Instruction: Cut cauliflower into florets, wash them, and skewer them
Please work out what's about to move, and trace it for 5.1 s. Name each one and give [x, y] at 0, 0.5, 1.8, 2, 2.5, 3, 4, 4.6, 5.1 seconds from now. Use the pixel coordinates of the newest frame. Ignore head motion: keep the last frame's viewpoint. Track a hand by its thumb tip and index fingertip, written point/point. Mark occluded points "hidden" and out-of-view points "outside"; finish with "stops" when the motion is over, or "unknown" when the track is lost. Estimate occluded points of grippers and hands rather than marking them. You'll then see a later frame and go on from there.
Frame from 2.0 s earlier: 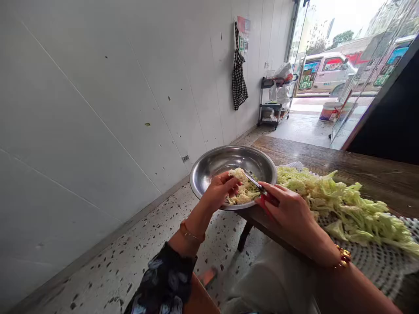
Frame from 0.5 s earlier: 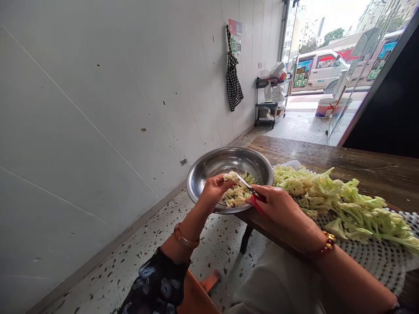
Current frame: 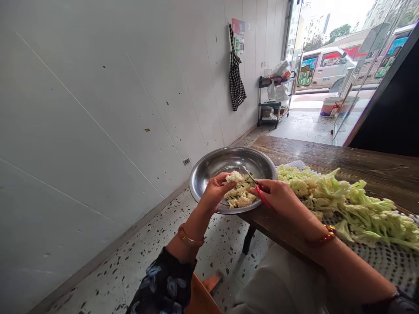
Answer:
red-handled scissors: [258, 188] [258, 191] [257, 198] [257, 198] [260, 200] stops
left hand: [239, 183]/[238, 178] [237, 182]/[236, 179] [229, 178]/[227, 171] [229, 178]/[227, 172] [234, 180]/[231, 173] stops
right hand: [251, 190]/[256, 197] [254, 195]/[254, 194] [256, 204]/[252, 197] [259, 204]/[251, 194] stops

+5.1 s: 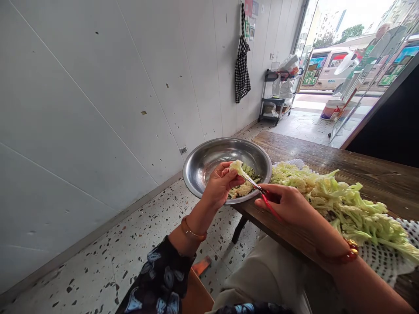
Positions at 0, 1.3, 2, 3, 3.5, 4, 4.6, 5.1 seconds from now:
long-stemmed cauliflower floret: [236, 167] [238, 168] [238, 167] [240, 169] [239, 169] [242, 169] [245, 169] [245, 167]
left hand: [239, 171]/[235, 165] [241, 172]/[237, 165] [241, 171]/[236, 165] [244, 173]/[239, 166] [243, 172]/[238, 166] [244, 171]/[239, 166] stops
right hand: [257, 201]/[254, 192] [258, 201]/[257, 198] [261, 202]/[257, 194] [260, 202]/[258, 195] [261, 202]/[260, 197] [264, 203]/[262, 196] [261, 197]/[260, 195] [259, 192]/[261, 195]

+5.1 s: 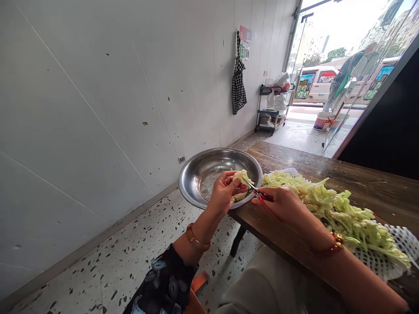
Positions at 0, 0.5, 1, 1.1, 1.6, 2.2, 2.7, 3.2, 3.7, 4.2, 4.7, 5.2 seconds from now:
red-handled scissors: [260, 194] [282, 188] [319, 244] [324, 248] [320, 246] [323, 252] [321, 248] [321, 249] [318, 246] [318, 246] [318, 246] [319, 249]
long-stemmed cauliflower floret: [241, 176] [230, 176] [288, 184] [302, 187] hidden hidden hidden hidden hidden hidden hidden hidden
left hand: [242, 179]/[238, 174] [230, 177]/[228, 169] [298, 193]/[294, 181] [305, 192]/[305, 183] [298, 179]/[307, 169] [239, 187]/[244, 181] [245, 186]/[248, 180] [238, 192]/[241, 185] [239, 173]/[237, 177] [234, 163]/[239, 174] [237, 158]/[243, 169] [241, 187]/[242, 186]
right hand: [254, 200]/[256, 203] [272, 190]/[271, 184] [312, 245]/[300, 233] [314, 247]/[301, 235] [314, 246]/[300, 235] [312, 250]/[303, 240] [310, 250]/[304, 242] [309, 249]/[302, 242] [308, 248]/[303, 239] stops

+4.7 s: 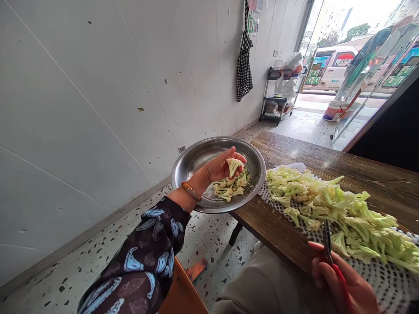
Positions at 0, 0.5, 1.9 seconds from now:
left hand: [239, 152]/[246, 164] [242, 183]/[243, 182] [232, 171]/[234, 169]

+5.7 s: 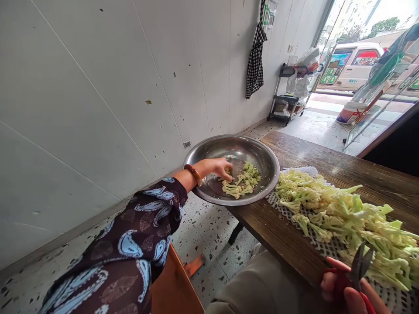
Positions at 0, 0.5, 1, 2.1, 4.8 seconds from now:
left hand: [228, 179]/[232, 172] [227, 176]/[233, 171] [231, 194]/[238, 178] [304, 187]/[316, 179] [241, 180]/[245, 178]

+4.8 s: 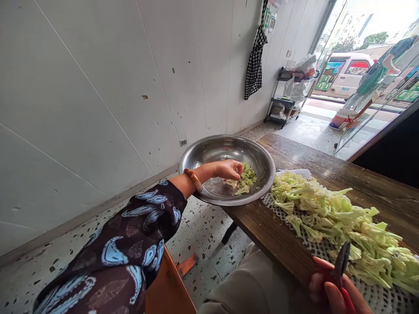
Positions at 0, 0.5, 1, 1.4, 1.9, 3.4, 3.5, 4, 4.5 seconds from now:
red-handled scissors: hidden hidden [337, 280] [343, 280] [359, 285] [388, 294] [378, 291] outside outside
handful of small cauliflower bits: [234, 181] [244, 184] [270, 178] [375, 202] hidden hidden hidden hidden hidden
white foam mesh net: [335, 252] [335, 252] [335, 252] [335, 252] [335, 252] [351, 249] [345, 247] [337, 238] [338, 237]
left hand: [237, 180]/[241, 178] [249, 185]/[246, 183] [284, 169]/[285, 172] [386, 208]/[386, 210] outside outside outside outside/[392, 309] [395, 288]/[369, 285]

